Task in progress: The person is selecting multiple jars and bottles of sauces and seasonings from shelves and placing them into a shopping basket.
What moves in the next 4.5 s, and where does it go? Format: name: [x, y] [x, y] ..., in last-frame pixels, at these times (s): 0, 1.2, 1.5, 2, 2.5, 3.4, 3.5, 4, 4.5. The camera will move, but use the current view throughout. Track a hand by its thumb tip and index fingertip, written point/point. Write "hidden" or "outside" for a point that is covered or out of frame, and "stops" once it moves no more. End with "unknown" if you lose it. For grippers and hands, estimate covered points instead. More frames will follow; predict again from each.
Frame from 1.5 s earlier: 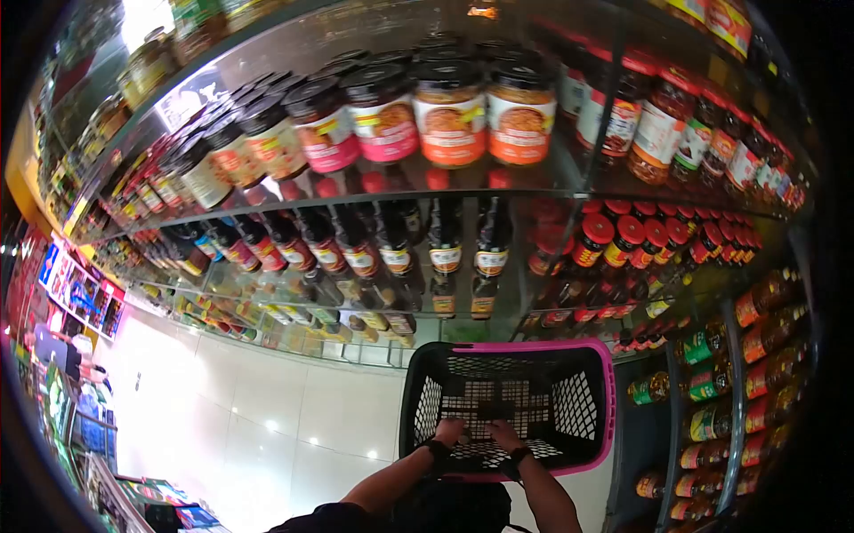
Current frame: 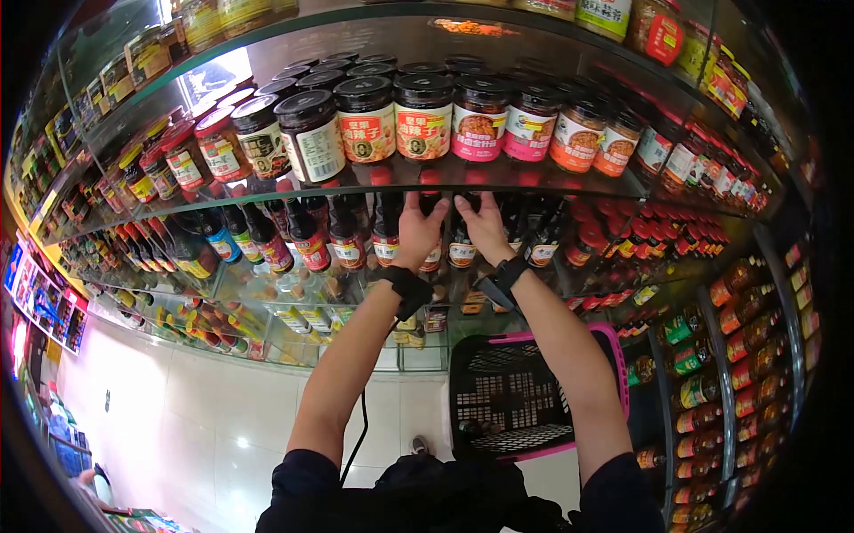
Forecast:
dark bottle with red cap and red-white label: [427, 240] [507, 347] [516, 378] [513, 393] [504, 400] [499, 411] [498, 412] [500, 410] hidden
dark vinegar bottle with red cap and white-yellow label: [462, 237] [554, 362] [553, 394] [537, 400] [527, 400] [523, 408] [521, 408] [521, 405] [523, 413]
left hand: [442, 196]/[430, 180] [550, 328]/[542, 320] [551, 361]/[542, 357] [534, 383]/[526, 378] [523, 392]/[519, 387] [515, 406]/[514, 405] [512, 407]/[512, 406] [516, 408]/[514, 402] [517, 390]/[514, 390]
right hand: [459, 193]/[471, 179] [573, 355]/[577, 340] [566, 386]/[570, 375] [548, 393]/[547, 386] [536, 395]/[535, 388] [530, 408]/[531, 406] [527, 410]/[528, 408] [524, 410]/[525, 404] [535, 405]/[534, 403]

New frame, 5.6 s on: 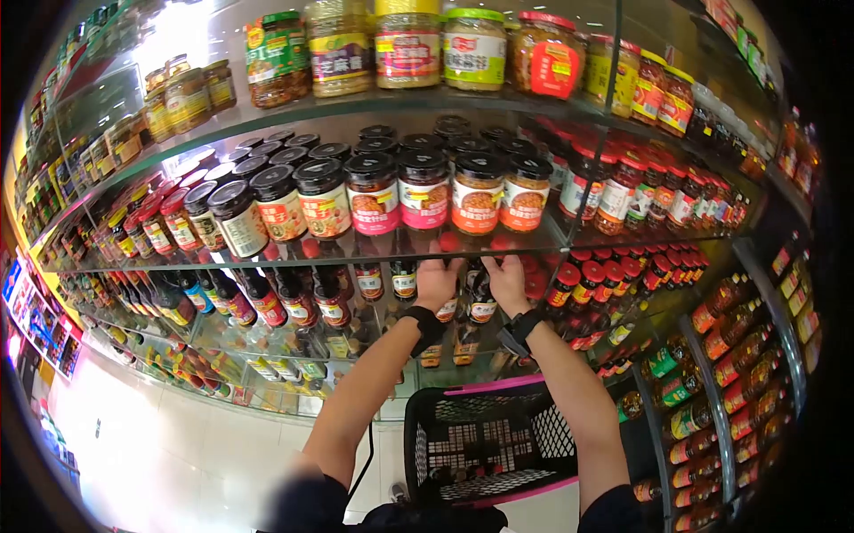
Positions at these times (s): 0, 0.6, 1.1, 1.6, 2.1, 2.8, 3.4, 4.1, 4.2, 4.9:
dark vinegar bottle with red cap and white-yellow label: [444, 286] [459, 336] [503, 416] [510, 439] [500, 453] [496, 461] [497, 460] [515, 460] stops
dark vinegar bottle with red cap and white-yellow label: [486, 290] [532, 350] [558, 405] [549, 426] [537, 422] [531, 431] [534, 429] [545, 440] stops
left hand: [461, 255]/[442, 241] [478, 309]/[465, 299] [525, 401]/[516, 395] [531, 427]/[521, 423] [522, 443]/[516, 437] [513, 450]/[518, 447] [514, 454]/[513, 443] [484, 421]/[483, 420] [481, 411]/[478, 410] [272, 275]/[260, 260]
right hand: [485, 250]/[493, 249] [530, 316]/[539, 305] [547, 406]/[554, 393] [543, 430]/[543, 424] [534, 431]/[532, 424] [525, 444]/[527, 441] [524, 447]/[529, 443] [535, 408]/[535, 412] [520, 400]/[519, 403] [316, 266]/[321, 253]

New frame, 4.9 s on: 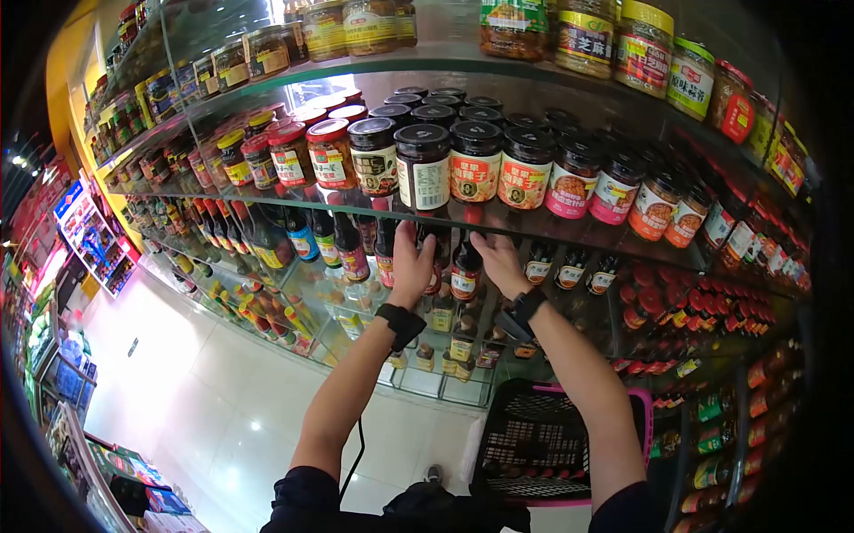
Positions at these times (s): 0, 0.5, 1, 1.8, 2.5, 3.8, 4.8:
dark bottle with red cap and red-white label: [427, 260] [425, 262] [455, 296] [585, 391] [581, 409] [582, 424] [589, 435]
dark bottle with red cap and red-white label: [466, 266] [464, 268] [522, 312] [618, 415] [587, 439] [580, 449] [589, 454]
left hand: [426, 233]/[413, 215] [437, 221]/[429, 210] [475, 271]/[467, 256] [617, 373]/[613, 362] [600, 400]/[595, 394] [596, 420]/[594, 415] [600, 431]/[601, 429]
right hand: [476, 233]/[479, 222] [464, 231]/[468, 228] [525, 283]/[531, 275] [626, 405]/[636, 393] [595, 433]/[598, 429] [591, 446]/[591, 447] [605, 428]/[597, 438]

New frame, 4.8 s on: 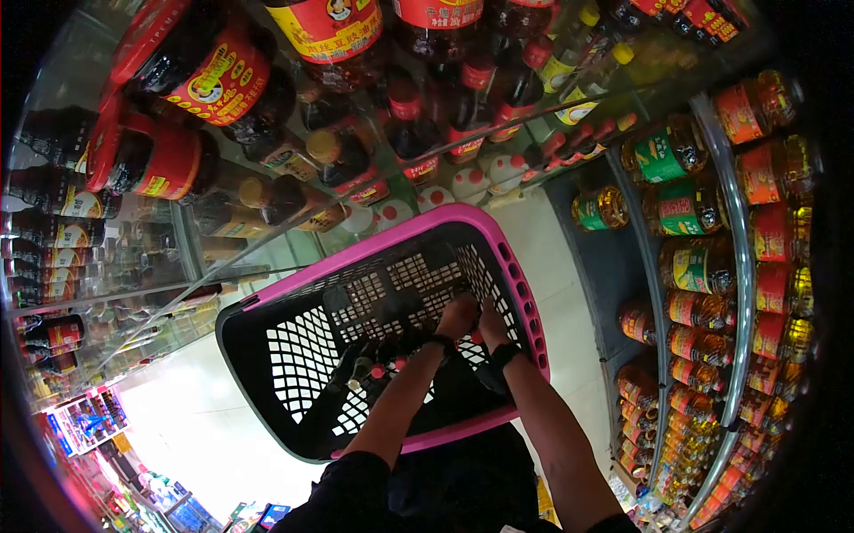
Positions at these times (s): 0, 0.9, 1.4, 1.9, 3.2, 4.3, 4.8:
dark bottle with red cap and purple label: [53, 367] [53, 367] [53, 367] [44, 366] [74, 436] [330, 353] [384, 327]
dark bottle with red cap and red-pink label: [49, 369] [49, 369] [49, 369] [49, 369] [77, 463] [407, 339] [421, 312]
left hand: [473, 305]/[474, 299] [402, 361]/[404, 354] [212, 410]/[215, 401] unknown
right hand: [482, 296]/[482, 304] [469, 321]/[470, 325] [218, 418]/[229, 416] unknown

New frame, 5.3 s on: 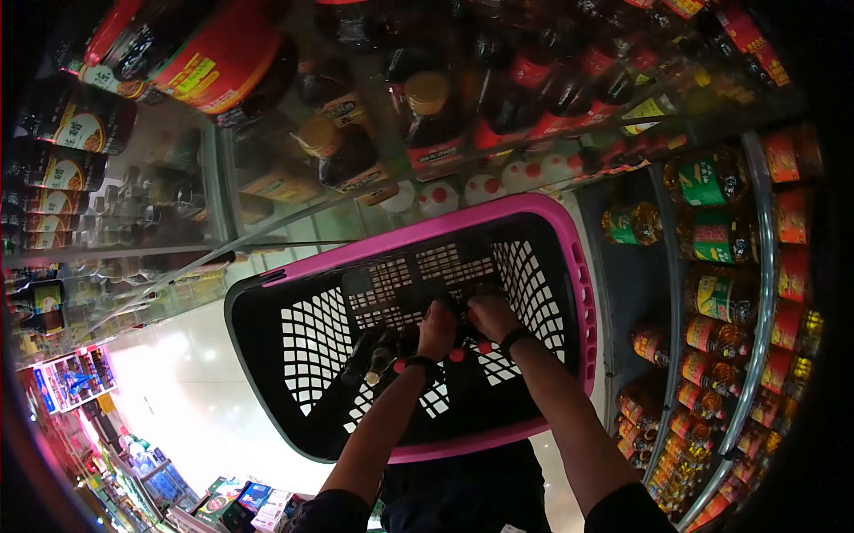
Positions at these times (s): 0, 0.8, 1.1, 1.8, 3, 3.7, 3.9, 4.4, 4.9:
dark bottle with red cap and purple label: [443, 314] [446, 319] [448, 324] [449, 374] hidden hidden hidden hidden hidden
left hand: [450, 314]/[445, 306] [451, 325]/[450, 313] [458, 329]/[449, 313] [390, 378]/[381, 356] [210, 455]/[210, 448] [50, 371]/[46, 363] unknown
right hand: [474, 308]/[474, 302] [480, 315]/[482, 312] [479, 321]/[481, 317] [529, 325]/[528, 323] [285, 474]/[300, 447] [133, 449]/[116, 448] [55, 399]/[43, 386] unknown

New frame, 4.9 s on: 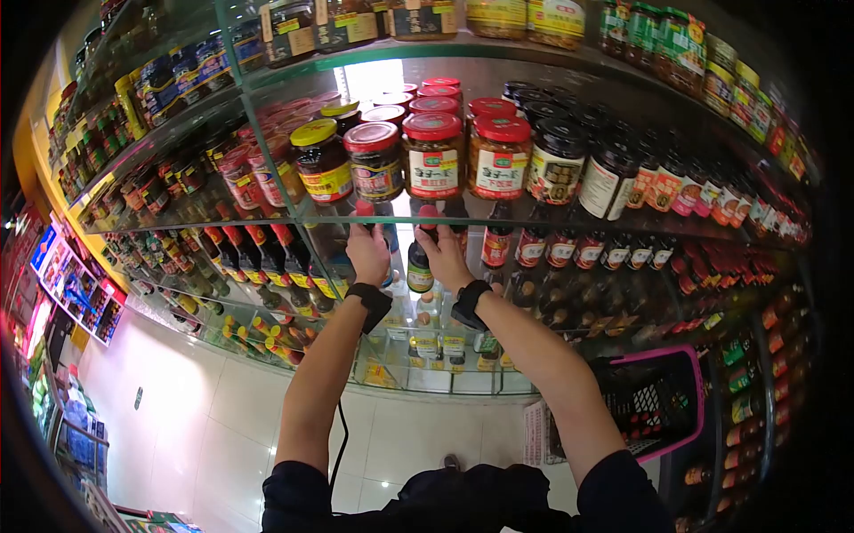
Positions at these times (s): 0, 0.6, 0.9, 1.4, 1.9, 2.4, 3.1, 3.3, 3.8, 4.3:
dark bottle with red cap and blue label: [375, 253] [433, 285] [511, 305] [616, 356] [611, 381] [585, 403] [586, 417] stops
dark bottle with red cap and green label: [420, 257] [501, 305] [577, 334] [657, 368] [625, 386] [602, 406] [602, 414] stops
left hand: [378, 218]/[361, 208] [457, 256]/[441, 245] [552, 274]/[542, 260] [665, 333]/[658, 325] [649, 360]/[643, 355] [617, 384]/[612, 378] [613, 399]/[609, 394] [612, 400]/[609, 394] [610, 400]/[606, 393] [615, 403]/[612, 398]
right hand: [418, 229]/[423, 217] [524, 273]/[524, 265] [616, 302]/[611, 297] [684, 344]/[684, 336] [649, 370]/[651, 364] [623, 390]/[623, 383] [620, 400]/[617, 393] stops

